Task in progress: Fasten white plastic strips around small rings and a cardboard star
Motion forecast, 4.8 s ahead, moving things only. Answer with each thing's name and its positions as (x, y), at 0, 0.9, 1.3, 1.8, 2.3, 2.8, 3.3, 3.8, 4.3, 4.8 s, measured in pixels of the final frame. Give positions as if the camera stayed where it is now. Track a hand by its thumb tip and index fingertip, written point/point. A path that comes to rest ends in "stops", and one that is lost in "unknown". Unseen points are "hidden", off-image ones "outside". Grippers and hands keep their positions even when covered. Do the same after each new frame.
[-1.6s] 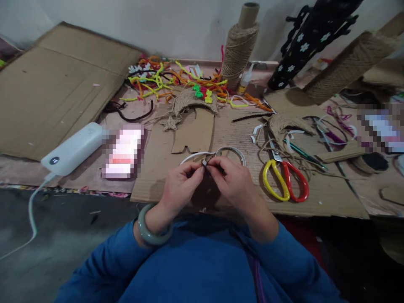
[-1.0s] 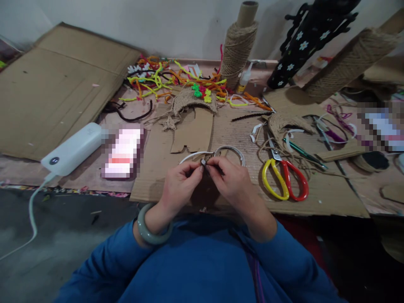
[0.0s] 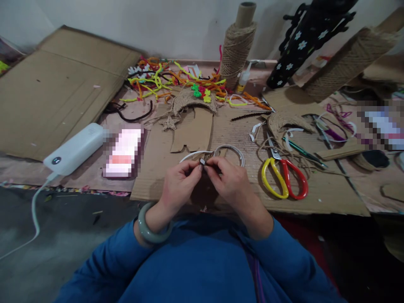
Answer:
small cardboard star: (201, 164) (201, 163) (200, 161) (188, 154) (199, 161) (202, 174) (212, 168) (210, 177) (208, 180) (205, 184)
short white backing strip: (203, 162) (206, 162) (209, 166) (227, 162) hidden hidden hidden hidden hidden hidden
left hand: (202, 167)/(205, 168) (201, 166)/(203, 167) (199, 161)/(197, 161) (182, 153)/(180, 155) (191, 159)/(191, 161) (196, 166)/(193, 167) (192, 166)/(199, 170) (206, 183)/(206, 186) (199, 175)/(202, 182) (193, 181)/(200, 184)
right hand: (208, 165)/(205, 167) (211, 166)/(208, 169) (214, 166)/(212, 168) (233, 156)/(233, 157) (219, 160)/(216, 151) (210, 174)/(210, 174) (217, 167)/(221, 165) (216, 173)/(219, 168) (213, 177)/(220, 173) (215, 185)/(218, 184)

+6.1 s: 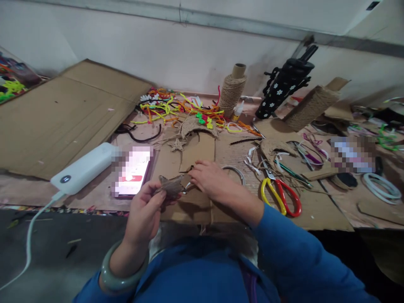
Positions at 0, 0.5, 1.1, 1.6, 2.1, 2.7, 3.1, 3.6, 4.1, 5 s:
small cardboard star: (172, 187) (187, 180) (199, 182) (199, 179) (205, 179) (202, 177) (201, 180) (201, 179) (208, 179) (211, 184)
long white strip: (189, 184) (210, 170) (228, 181) (231, 182) (228, 176) (237, 190) (236, 197) (220, 197) (217, 192) (214, 192)
left hand: (171, 190)/(162, 188) (182, 184)/(176, 182) (196, 182)/(193, 181) (195, 182)/(187, 180) (202, 184)/(195, 183) (201, 188)/(195, 185) (201, 188)/(194, 185) (199, 185)/(192, 178) (200, 184)/(204, 177) (206, 191)/(215, 183)
right hand: (192, 180)/(191, 179) (217, 174)/(211, 175) (226, 186)/(224, 189) (226, 186)/(226, 186) (217, 184)/(222, 180) (237, 176)/(233, 180) (238, 173)/(229, 177) (219, 188)/(217, 192) (216, 192)/(211, 193) (215, 189)/(213, 194)

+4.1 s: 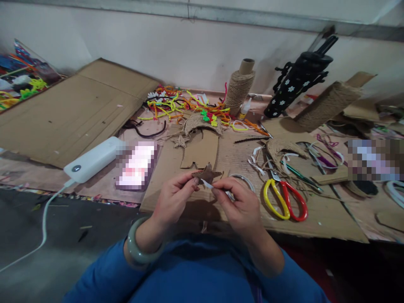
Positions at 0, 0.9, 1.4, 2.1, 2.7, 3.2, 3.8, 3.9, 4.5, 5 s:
small cardboard star: (207, 175) (209, 181) (209, 183) (210, 185) (209, 184) (209, 184) (210, 184) (210, 184) (211, 183) (208, 181)
left hand: (199, 179)/(204, 173) (204, 187)/(214, 179) (206, 190)/(216, 182) (204, 190)/(213, 187) (204, 190)/(210, 180) (202, 189)/(208, 178) (204, 189)/(207, 182) (204, 189)/(208, 183) (207, 190)/(211, 181) (201, 182)/(205, 179)

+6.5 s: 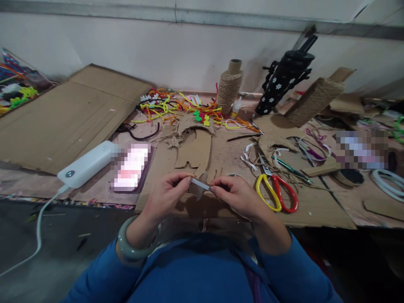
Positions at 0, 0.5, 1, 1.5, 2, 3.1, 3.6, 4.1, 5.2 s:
small cardboard star: (200, 185) (197, 183) (196, 180) (193, 176) (193, 177) (201, 188) (203, 184) (197, 179) (199, 172)
long white strip: (200, 183) (197, 182) (197, 181) (194, 178) (196, 178) (211, 198) (212, 193) (201, 179) (202, 177)
left hand: (190, 177)/(195, 179) (195, 180)/(195, 189) (198, 179)/(198, 184) (196, 175)/(194, 179) (194, 175)/(195, 182) (203, 194)/(213, 199) (207, 188)/(214, 189) (196, 177)/(201, 173) (200, 180)/(205, 168)
right hand: (211, 188)/(208, 193) (205, 189)/(207, 194) (204, 187)/(207, 194) (203, 188)/(201, 190) (205, 185)/(204, 189) (208, 185)/(207, 189) (207, 179)/(210, 183) (209, 173)/(206, 176) (204, 171)/(200, 174)

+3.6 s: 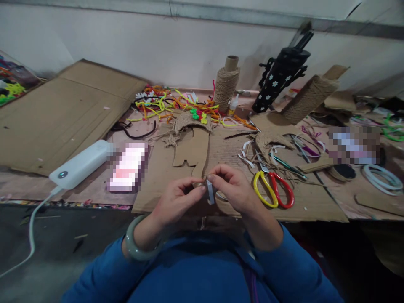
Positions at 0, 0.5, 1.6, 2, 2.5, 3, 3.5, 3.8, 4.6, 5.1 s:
small cardboard star: (201, 183) (195, 177) (197, 171) (197, 171) (197, 171) (198, 171) (196, 176) stops
long white strip: (210, 191) (199, 177) (200, 175) (200, 175) (200, 175) (201, 176) (201, 184) (202, 187) (198, 188) (197, 179)
left hand: (206, 187)/(212, 187) (194, 176)/(199, 172) (198, 178)/(203, 167) (198, 178)/(203, 167) (198, 178)/(203, 167) (198, 178)/(202, 166) (193, 175)/(197, 171) (198, 179)/(201, 179) (195, 174)/(193, 177) (191, 175)/(191, 174)
right hand: (205, 177)/(208, 182) (207, 171)/(204, 174) (202, 169)/(198, 172) (201, 170)/(199, 172) (202, 169)/(199, 172) (202, 169)/(199, 171) (207, 169)/(200, 168) (205, 173)/(201, 173) (202, 180)/(200, 180) (203, 182)/(201, 182)

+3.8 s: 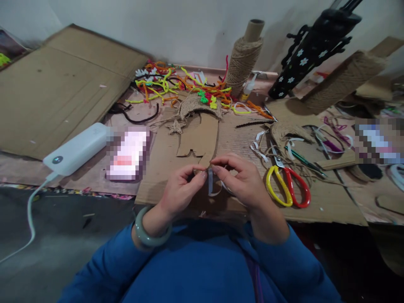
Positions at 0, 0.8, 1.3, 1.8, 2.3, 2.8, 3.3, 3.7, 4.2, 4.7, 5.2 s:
small cardboard star: (206, 170) (203, 172) (204, 172) (209, 170) (201, 170) (208, 188) (211, 187) (211, 180) stops
long white strip: (211, 182) (206, 182) (205, 172) (208, 174) (203, 171) (210, 190) (212, 188) (213, 180) (214, 177) (212, 176) (215, 173)
left hand: (206, 173)/(209, 172) (204, 168)/(202, 170) (200, 168)/(199, 166) (203, 172)/(204, 174) (195, 163)/(192, 170) (210, 194)/(209, 195) (212, 193)/(214, 196) (208, 186)/(214, 189) (208, 182)/(213, 185) (210, 175)/(212, 177) (216, 175)/(212, 177)
right hand: (215, 166)/(210, 166) (211, 174)/(209, 174) (212, 176)/(210, 176) (214, 171)/(208, 169) (214, 171)/(210, 175) (214, 187)/(213, 192) (217, 186)/(213, 189) (217, 181)/(211, 182) (217, 177)/(212, 178) (218, 174)/(213, 178) (220, 172)/(216, 176)

